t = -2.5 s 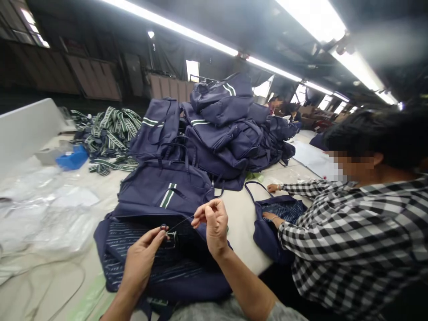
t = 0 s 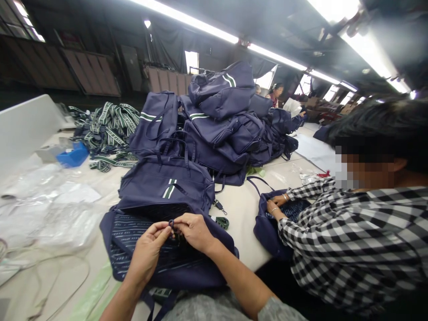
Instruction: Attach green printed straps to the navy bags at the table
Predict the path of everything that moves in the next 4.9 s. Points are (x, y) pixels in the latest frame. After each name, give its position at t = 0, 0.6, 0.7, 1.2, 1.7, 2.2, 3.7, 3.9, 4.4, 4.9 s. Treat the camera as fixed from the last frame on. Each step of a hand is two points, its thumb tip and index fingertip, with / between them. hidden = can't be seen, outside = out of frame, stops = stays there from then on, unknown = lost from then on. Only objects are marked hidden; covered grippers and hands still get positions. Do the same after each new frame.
navy bag with printed lining: (167, 249) (167, 249) (167, 249) (167, 249) (169, 240) (170, 242) (179, 237) stops
short green strap with buckle and cord: (173, 231) (175, 231) (175, 232) (170, 236) (169, 235) (171, 231) (176, 217) (176, 217) stops
left hand: (173, 228)/(170, 225) (176, 229)/(171, 224) (176, 229)/(172, 224) (161, 229)/(161, 227) (163, 218)/(163, 222) (171, 223)/(172, 225) (167, 211)/(170, 213) stops
right hand: (175, 225)/(169, 227) (178, 226)/(170, 221) (178, 228)/(171, 215) (181, 228)/(176, 231) (178, 225)/(177, 226) (172, 215)/(172, 216) (171, 205)/(173, 206) (172, 204)/(175, 206) (175, 200)/(175, 200) unknown

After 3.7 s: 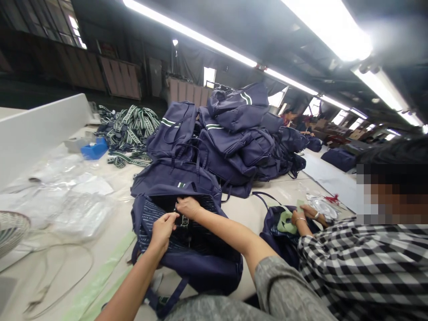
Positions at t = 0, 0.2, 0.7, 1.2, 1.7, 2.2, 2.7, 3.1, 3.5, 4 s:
left hand: (178, 213)/(179, 216) (176, 213)/(176, 216) (175, 216)/(177, 217) (177, 215)/(180, 217) (182, 206)/(185, 208) (181, 215)/(185, 218) stops

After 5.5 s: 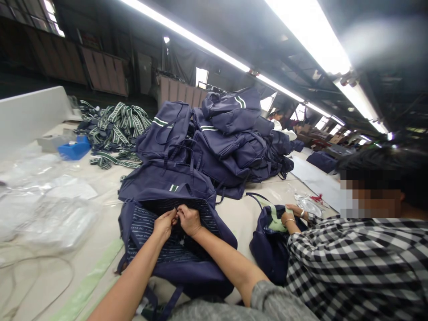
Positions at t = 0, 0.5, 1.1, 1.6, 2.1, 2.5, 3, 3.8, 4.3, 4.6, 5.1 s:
navy bag with printed lining: (177, 245) (177, 245) (177, 243) (175, 245) (174, 248) (173, 250) (172, 253) (170, 257) stops
short green strap with buckle and cord: (177, 217) (178, 217) (178, 216) (178, 217) (174, 219) (172, 218) (170, 224) (167, 227) stops
left hand: (179, 208)/(177, 213) (180, 207)/(177, 212) (182, 207)/(178, 211) (181, 210)/(178, 213) (177, 211)/(176, 212) (171, 213)/(172, 212) (168, 219)/(165, 218) (168, 222)/(165, 221) stops
right hand: (179, 213)/(176, 211) (179, 211)/(178, 208) (181, 211)/(177, 210) (179, 208)/(177, 212) (177, 210)/(175, 210) (177, 211)/(175, 211) (176, 212)/(175, 215) (168, 222)/(168, 222) (167, 224)/(169, 217) stops

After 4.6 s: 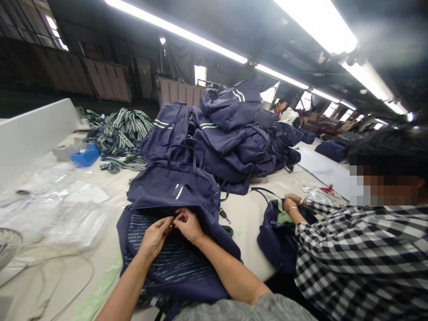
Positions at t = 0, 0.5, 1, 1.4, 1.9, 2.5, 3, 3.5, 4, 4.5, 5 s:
left hand: (174, 220)/(172, 219) (174, 221)/(173, 220) (174, 222)/(172, 220) (175, 221)/(172, 221) (174, 223)/(173, 221) (173, 224)/(173, 220) (173, 226)/(173, 225) (175, 226)/(174, 225) (175, 226)/(174, 225) (173, 228)/(176, 228) (174, 228)/(176, 231)

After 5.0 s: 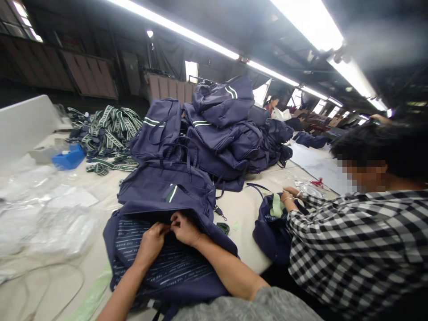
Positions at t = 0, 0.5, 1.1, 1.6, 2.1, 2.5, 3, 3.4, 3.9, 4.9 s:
navy bag with printed lining: (170, 256) (172, 252) (171, 253) (172, 250) (173, 248) (169, 254) (172, 256) (180, 245) (184, 246) (171, 256)
short green strap with buckle and cord: (170, 229) (171, 225) (171, 227) (169, 224) (170, 225) (177, 229) (184, 234) (191, 238) (215, 247) hidden
left hand: (169, 229)/(171, 231) (171, 225)/(169, 224) (169, 228)/(171, 228) (168, 223)/(167, 224) (169, 219)/(166, 221) (158, 224)/(156, 224) (156, 222)/(153, 220) (161, 207)/(158, 209) (181, 220)/(189, 216) (174, 244)/(181, 246)
right hand: (174, 229)/(171, 223) (171, 225)/(173, 216) (175, 225)/(173, 220) (175, 223)/(171, 219) (167, 234)/(165, 227) (171, 238)/(169, 242) (175, 236)/(170, 230) (194, 229)/(186, 231) (223, 249)/(217, 257) (195, 236)/(187, 232)

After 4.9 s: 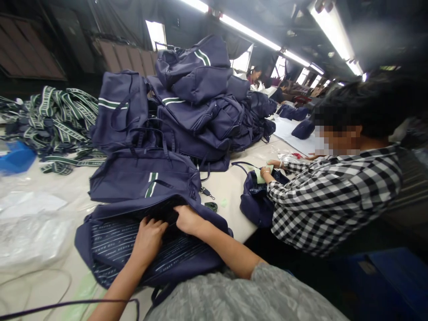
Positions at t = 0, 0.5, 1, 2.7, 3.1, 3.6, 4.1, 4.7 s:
navy bag with printed lining: (154, 243) (153, 247) (160, 243) (168, 234) (168, 228) (166, 225) (170, 221) (172, 226)

